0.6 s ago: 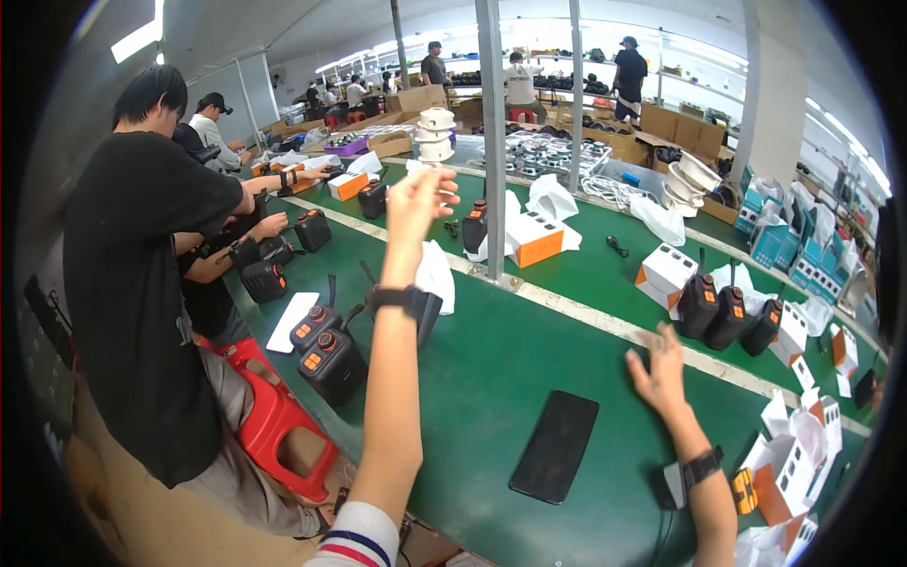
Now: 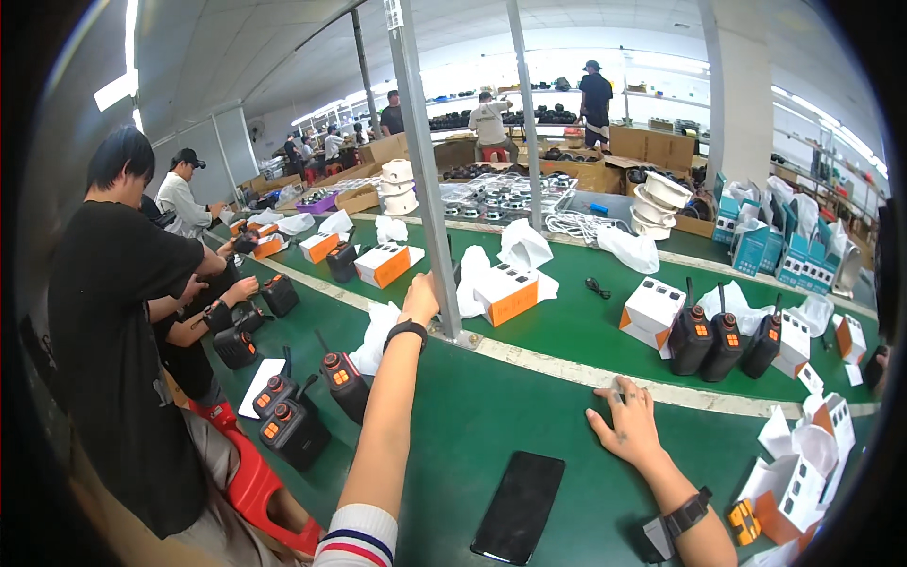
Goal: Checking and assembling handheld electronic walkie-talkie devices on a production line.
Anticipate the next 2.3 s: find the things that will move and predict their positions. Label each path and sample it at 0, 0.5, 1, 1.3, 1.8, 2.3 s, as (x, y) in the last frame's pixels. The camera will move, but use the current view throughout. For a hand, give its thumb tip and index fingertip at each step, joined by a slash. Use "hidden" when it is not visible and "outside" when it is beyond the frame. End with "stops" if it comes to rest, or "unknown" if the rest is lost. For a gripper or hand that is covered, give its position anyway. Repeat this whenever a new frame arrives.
black and orange walkie-talkie: (424, 302) (421, 307) (525, 356) (617, 385) (621, 377) (616, 377)
left hand: (442, 287)/(438, 273) (429, 302)/(407, 288) (535, 383)/(520, 354) (611, 410)/(612, 381) (601, 424)/(610, 374) (593, 423)/(605, 371)
right hand: (592, 417)/(603, 393) (598, 408)/(607, 385) (590, 419)/(606, 376) (589, 418)/(632, 353) stops

